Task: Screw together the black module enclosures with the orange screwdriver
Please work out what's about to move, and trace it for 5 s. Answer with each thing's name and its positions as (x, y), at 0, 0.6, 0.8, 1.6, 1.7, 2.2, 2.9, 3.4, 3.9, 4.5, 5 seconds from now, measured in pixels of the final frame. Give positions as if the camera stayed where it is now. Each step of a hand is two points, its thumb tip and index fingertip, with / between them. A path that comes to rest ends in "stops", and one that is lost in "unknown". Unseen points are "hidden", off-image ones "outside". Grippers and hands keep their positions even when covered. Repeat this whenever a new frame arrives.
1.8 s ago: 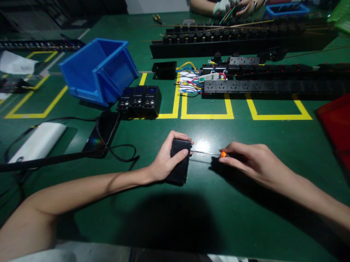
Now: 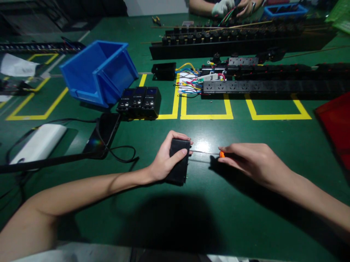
left hand: (189, 150)/(187, 142) (193, 159)/(187, 142) (193, 160)/(188, 143) (192, 157)/(186, 142) (193, 158)/(186, 143) (193, 159)/(188, 142) (194, 160)/(188, 144) (192, 156)/(188, 142) (190, 152)/(187, 143) (191, 152)/(188, 143) (189, 150)/(187, 143)
right hand: (223, 161)/(222, 158) (218, 163)/(219, 157) (217, 163)/(221, 158) (225, 165)/(231, 162) (223, 161)/(231, 161) (224, 163)/(227, 157) (219, 163)/(227, 163) (230, 161)/(228, 158) (229, 162)/(225, 160) (222, 162)/(224, 163) (233, 165)/(223, 164)

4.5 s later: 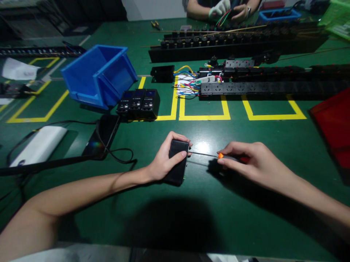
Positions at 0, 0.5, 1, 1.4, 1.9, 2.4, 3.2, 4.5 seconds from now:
orange-handled screwdriver: (220, 156) (220, 156) (220, 160) (220, 157) (220, 162) (220, 161) (219, 165) (220, 161)
right hand: (219, 161)/(221, 162) (229, 164)/(219, 163) (216, 165)/(216, 163) (229, 162)/(218, 160) (216, 168)/(216, 167) (218, 166)/(216, 162) (213, 170)/(217, 172) (215, 167)/(216, 165)

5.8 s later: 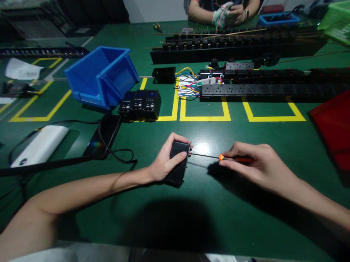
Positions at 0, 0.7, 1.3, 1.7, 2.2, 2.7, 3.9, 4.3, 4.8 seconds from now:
right hand: (222, 165)/(226, 165) (224, 166)/(220, 162) (216, 163)/(217, 162) (218, 163)/(217, 159) (227, 167)/(216, 166) (217, 164)/(217, 165) (215, 167)/(214, 168) (217, 167)/(215, 163) (218, 170)/(217, 171)

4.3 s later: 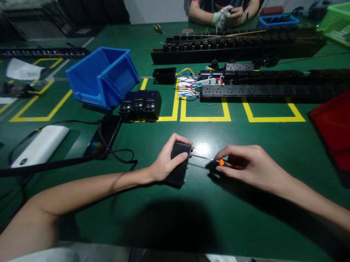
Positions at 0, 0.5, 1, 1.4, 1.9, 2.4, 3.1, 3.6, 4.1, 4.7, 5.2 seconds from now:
orange-handled screwdriver: (221, 162) (220, 162) (221, 164) (220, 160) (222, 157) (221, 158) (221, 159) (221, 161) (220, 160) (220, 153) (221, 155)
right hand: (217, 167)/(216, 164) (219, 170)/(218, 171) (214, 172)/(218, 169) (222, 164)/(215, 161) (227, 165)/(218, 164) (217, 161)/(218, 160) (226, 162)/(218, 156) (216, 166)/(218, 166) (224, 168)/(218, 160) (226, 159)/(217, 152) (220, 161)/(219, 162)

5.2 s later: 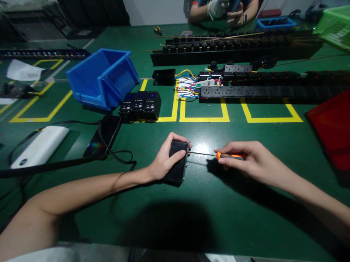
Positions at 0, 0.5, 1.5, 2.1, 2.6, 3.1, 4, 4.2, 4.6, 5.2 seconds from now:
left hand: (187, 151)/(185, 143) (188, 152)/(186, 144) (189, 153)/(187, 145) (187, 151)/(185, 143) (188, 151)/(185, 143) (188, 152)/(185, 143) (191, 160)/(186, 145) stops
right hand: (218, 161)/(217, 161) (219, 160)/(215, 159) (216, 163)/(217, 162) (226, 162)/(221, 160) (221, 162)/(219, 163) (217, 160)/(218, 161) (214, 162)/(222, 168) (214, 160)/(222, 167) (216, 163)/(215, 157) (221, 163)/(217, 159)

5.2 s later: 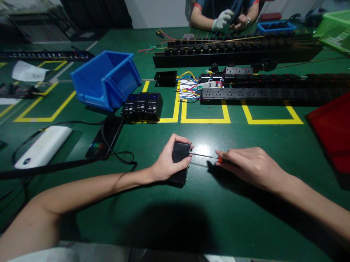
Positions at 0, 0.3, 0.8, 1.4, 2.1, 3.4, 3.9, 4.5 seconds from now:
black module enclosure: (179, 164) (180, 164) (179, 164) (178, 165) (188, 174) (182, 164) (175, 164) (175, 166)
orange-handled screwdriver: (220, 159) (220, 159) (220, 158) (217, 155) (218, 151) (226, 145) stops
left hand: (193, 159)/(187, 145) (193, 159)/(187, 145) (192, 159)/(187, 144) (191, 161)/(186, 144) (195, 199)/(197, 172) (187, 184)/(192, 147) (187, 179)/(185, 150) (188, 182)/(188, 153)
right hand: (223, 164)/(218, 161) (218, 166)/(218, 165) (218, 164)/(215, 160) (213, 161)/(211, 156) (214, 156)/(213, 153) (218, 149)/(218, 150) stops

